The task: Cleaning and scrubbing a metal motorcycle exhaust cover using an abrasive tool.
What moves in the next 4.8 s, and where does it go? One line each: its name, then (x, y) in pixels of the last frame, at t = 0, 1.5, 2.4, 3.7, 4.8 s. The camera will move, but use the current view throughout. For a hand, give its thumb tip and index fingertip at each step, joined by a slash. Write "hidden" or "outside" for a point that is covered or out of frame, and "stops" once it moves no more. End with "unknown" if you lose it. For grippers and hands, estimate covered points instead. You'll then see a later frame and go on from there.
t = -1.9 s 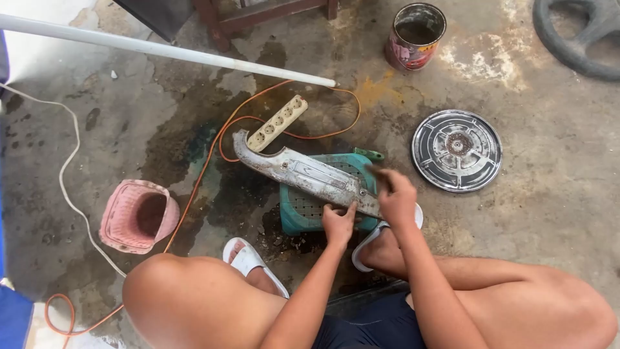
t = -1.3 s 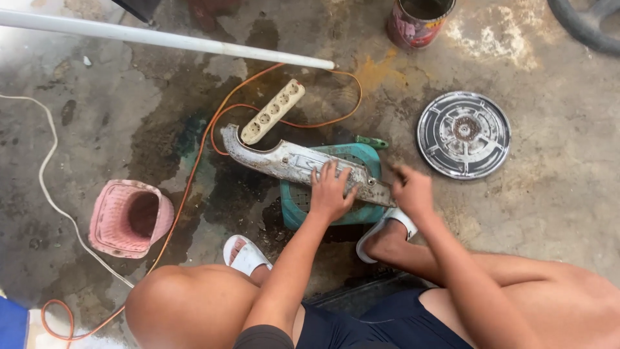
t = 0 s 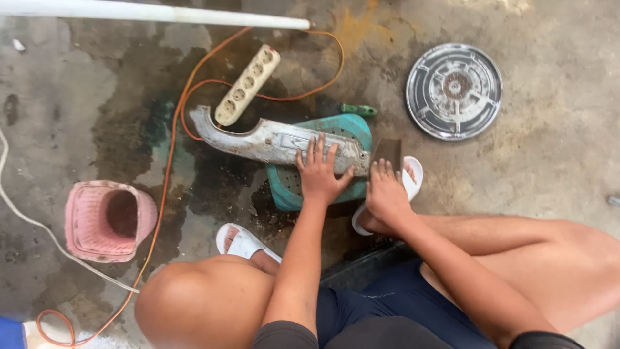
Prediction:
brown sandpaper piece: (387, 157) (381, 169) (387, 164) stops
right hand: (370, 184)/(375, 163) (340, 194)/(372, 164) (347, 182)/(387, 158) (350, 181)/(388, 158) (351, 177)/(390, 156)

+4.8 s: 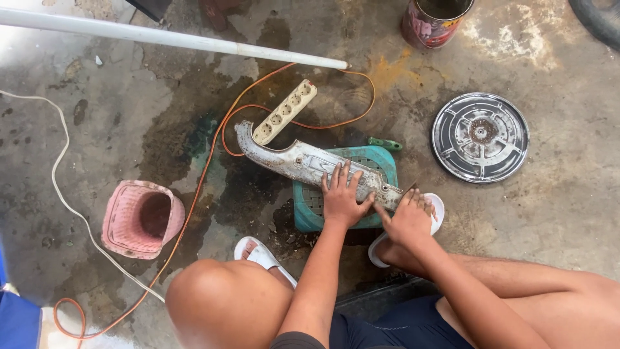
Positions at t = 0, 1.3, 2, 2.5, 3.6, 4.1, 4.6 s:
brown sandpaper piece: (411, 196) (404, 199) (412, 207) (405, 208) stops
right hand: (373, 205)/(412, 191) (387, 203)/(405, 193) (406, 218)/(406, 199) (402, 219)/(403, 203) (409, 224)/(404, 198) (397, 230)/(394, 203) (399, 232)/(392, 205)

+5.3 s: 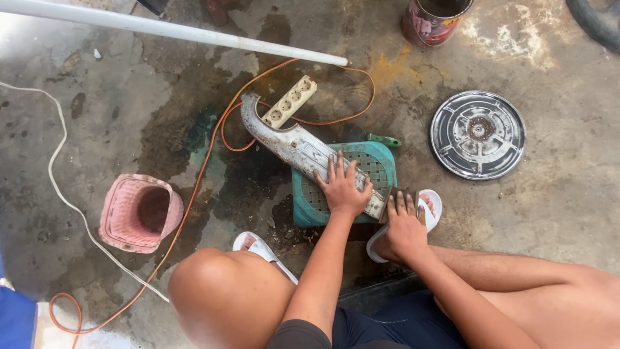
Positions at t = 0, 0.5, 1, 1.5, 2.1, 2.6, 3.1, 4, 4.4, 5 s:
brown sandpaper piece: (400, 202) (400, 201) (400, 201) (400, 203) (395, 209) (394, 211) (395, 208) (392, 211) (393, 207) (417, 175)
right hand: (396, 225)/(391, 197) (395, 222)/(391, 197) (395, 220)/(392, 195) (395, 221)/(392, 198) (393, 231)/(388, 207) (393, 229)/(388, 206) (394, 225)/(389, 203) (391, 229)/(386, 206) (394, 224)/(388, 202) (420, 193)/(417, 170)

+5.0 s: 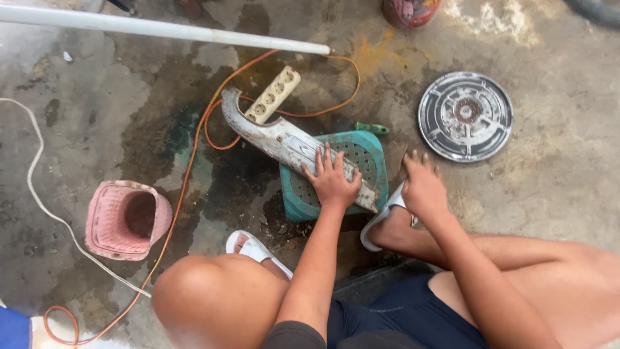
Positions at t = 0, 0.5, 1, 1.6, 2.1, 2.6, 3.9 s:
brown sandpaper piece: (406, 162) (387, 186) (389, 191) (380, 196) (374, 192) stops
right hand: (410, 180)/(405, 157) (400, 200)/(385, 179) (389, 214)/(378, 193) (379, 215)/(372, 194) (377, 217)/(370, 192) (378, 215)/(370, 190) (376, 207)/(372, 190)

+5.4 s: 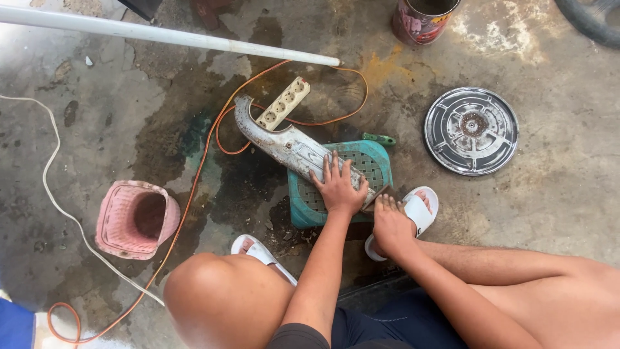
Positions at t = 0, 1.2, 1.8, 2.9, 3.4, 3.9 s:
brown sandpaper piece: (380, 199) (381, 208) (381, 206) (388, 211) (381, 206) hidden
right hand: (382, 216)/(381, 196) (380, 224)/(377, 207) (383, 220)/(379, 203) (383, 234)/(387, 221) (381, 231)/(382, 225) (377, 226)/(377, 223)

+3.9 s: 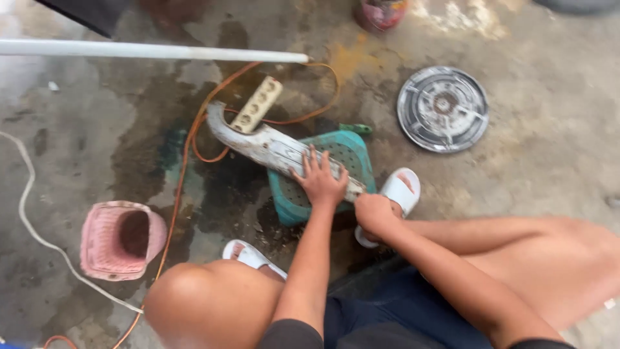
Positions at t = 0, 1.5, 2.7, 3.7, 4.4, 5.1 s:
right hand: (364, 213)/(363, 210) (379, 218)/(378, 217) (366, 216)/(369, 204) (368, 212)/(370, 206) (383, 218)/(378, 205) (370, 218)/(370, 204)

